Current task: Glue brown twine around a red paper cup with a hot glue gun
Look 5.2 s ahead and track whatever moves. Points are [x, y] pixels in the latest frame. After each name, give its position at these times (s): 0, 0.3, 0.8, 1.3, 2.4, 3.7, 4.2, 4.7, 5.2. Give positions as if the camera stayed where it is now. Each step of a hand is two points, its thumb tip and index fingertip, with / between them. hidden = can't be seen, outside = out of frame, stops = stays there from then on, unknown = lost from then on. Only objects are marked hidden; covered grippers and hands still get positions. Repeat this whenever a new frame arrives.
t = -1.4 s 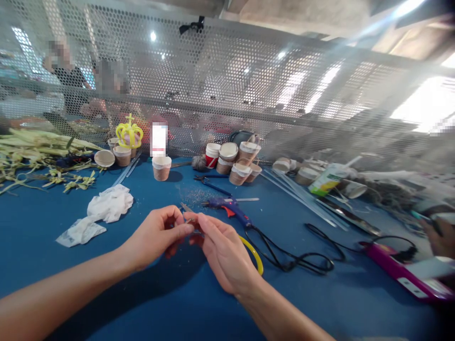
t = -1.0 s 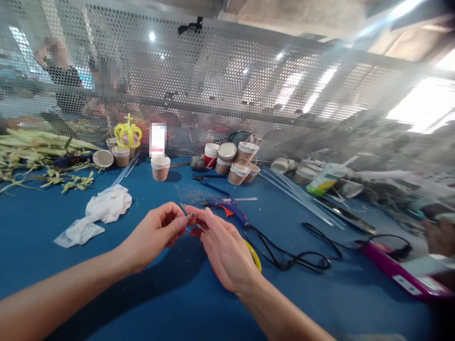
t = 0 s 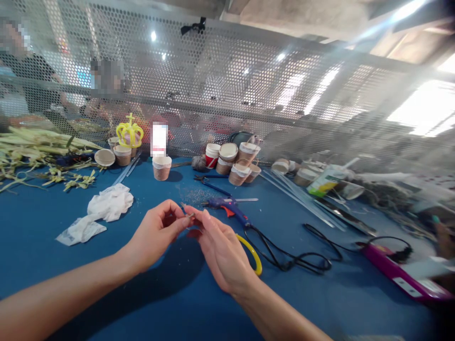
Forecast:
short piece of brown twine: [190, 218] [187, 217] [182, 216] [181, 213] [190, 238] [187, 219] [184, 216] [167, 196] [186, 227]
left hand: [193, 216]/[181, 222] [189, 215]/[181, 219] [185, 214]/[181, 221] [185, 212]/[177, 219] [202, 235]/[197, 248] [191, 220]/[184, 234] [183, 217]/[180, 226] [171, 200]/[169, 208] [184, 228]/[186, 235]
right hand: [203, 209]/[186, 210] [198, 214]/[183, 207] [189, 222]/[183, 204] [184, 228]/[179, 202] [199, 216]/[196, 225] [202, 213]/[185, 206] [199, 212]/[186, 206] [196, 219]/[184, 208] [195, 215]/[203, 239]

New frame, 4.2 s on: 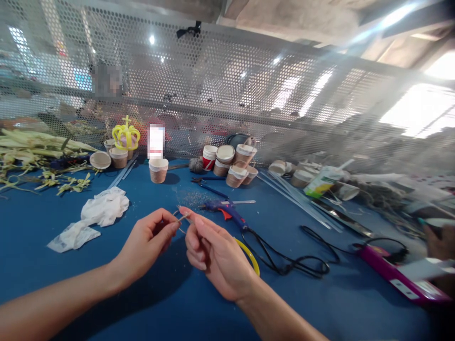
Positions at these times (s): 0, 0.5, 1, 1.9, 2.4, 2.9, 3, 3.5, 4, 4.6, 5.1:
short piece of brown twine: [179, 221] [162, 200] [181, 231] [181, 230] [183, 232] [183, 232] [183, 232] [180, 229] [175, 223] [174, 222] [175, 227]
left hand: [179, 221]/[176, 231] [166, 203]/[164, 212] [179, 232]/[182, 240] [178, 231]/[183, 235] [181, 232]/[183, 241] [180, 231]/[184, 239] [179, 231]/[183, 239] [180, 231]/[185, 232] [176, 223]/[177, 224] [176, 221]/[177, 222] [175, 224]/[175, 229]
right hand: [194, 216]/[181, 210] [191, 224]/[180, 212] [190, 220]/[198, 243] [186, 225]/[193, 238] [188, 221]/[193, 231] [187, 219]/[194, 237] [187, 219]/[194, 236] [189, 215]/[190, 236] [198, 206]/[173, 223] [200, 204]/[174, 220] [197, 209]/[173, 225]

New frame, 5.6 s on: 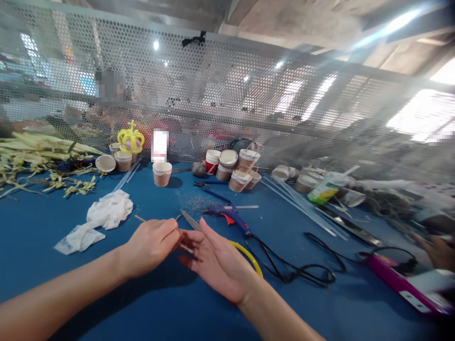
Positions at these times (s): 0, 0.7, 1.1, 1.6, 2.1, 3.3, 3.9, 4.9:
short piece of brown twine: [178, 242] [176, 222] [178, 221] [182, 231] [183, 230] [172, 212] stops
left hand: [181, 238]/[175, 242] [172, 218]/[172, 223] [177, 228]/[174, 229] [181, 229]/[179, 238] [180, 230]/[182, 234] [187, 228]/[175, 227] [184, 226]/[183, 223] [185, 232]/[181, 233]
right hand: [200, 216]/[180, 233] [202, 215]/[191, 223] [202, 211]/[204, 241] [188, 224]/[194, 243] [199, 215]/[197, 239] [198, 220]/[176, 231] [196, 220]/[181, 225] [192, 230]/[199, 240]

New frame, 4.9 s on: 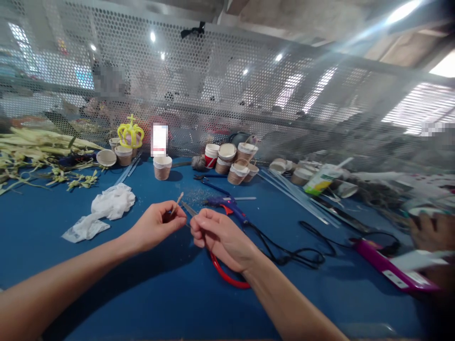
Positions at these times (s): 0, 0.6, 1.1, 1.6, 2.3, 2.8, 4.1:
short piece of brown twine: [176, 205] [175, 207] [176, 207] [175, 208] [182, 218] [185, 217] [190, 216]
left hand: [188, 220]/[183, 222] [184, 219]/[180, 224] [185, 219]/[179, 225] [188, 214]/[183, 223] [197, 215]/[195, 232] [196, 215]/[196, 232] [197, 214]/[196, 227]
right hand: [195, 218]/[201, 227] [257, 296]/[270, 300] unknown

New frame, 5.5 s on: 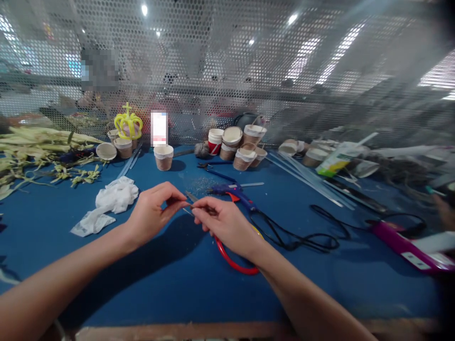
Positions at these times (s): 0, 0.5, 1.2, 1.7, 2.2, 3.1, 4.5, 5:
short piece of brown twine: [190, 206] [190, 206] [190, 200] [196, 196] [196, 192] [196, 189] [202, 183] [158, 239]
left hand: [186, 201]/[184, 204] [187, 207]/[183, 211] [189, 208]/[180, 215] [192, 212]/[182, 218] [193, 212]/[182, 217] [187, 202]/[181, 206] [191, 204]/[183, 209] [194, 199]/[209, 221]
right hand: [194, 208]/[191, 214] [193, 207]/[195, 211] [196, 197]/[202, 199] [200, 194]/[207, 196] [205, 193]/[208, 192] [215, 196]/[212, 207] [226, 186]/[223, 205] [198, 216]/[197, 240]

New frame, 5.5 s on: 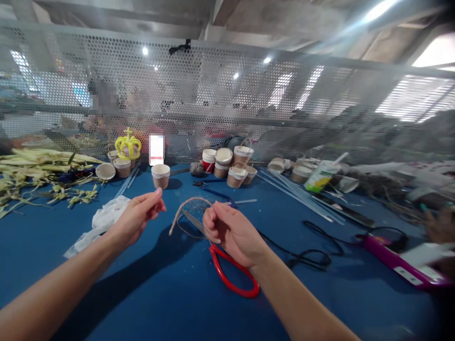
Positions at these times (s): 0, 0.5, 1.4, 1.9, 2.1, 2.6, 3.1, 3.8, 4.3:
short piece of brown twine: [191, 199] [190, 208] [173, 217] [182, 234] [190, 245] [191, 234] [192, 243] [190, 233] [189, 236]
left hand: [165, 189]/[164, 209] [182, 226]/[184, 226] [182, 218]/[184, 215] [174, 203]/[176, 214] [179, 216]/[180, 222] [177, 211]/[177, 216] [179, 220]/[176, 227] [177, 214]/[179, 217] [178, 213]/[177, 217]
right hand: [215, 200]/[215, 218] [203, 213]/[196, 212] [193, 226]/[193, 231] [204, 212]/[205, 223] [207, 212]/[207, 228] [209, 208]/[203, 218] [206, 215]/[209, 232] [206, 210]/[206, 222] [203, 212]/[204, 221]

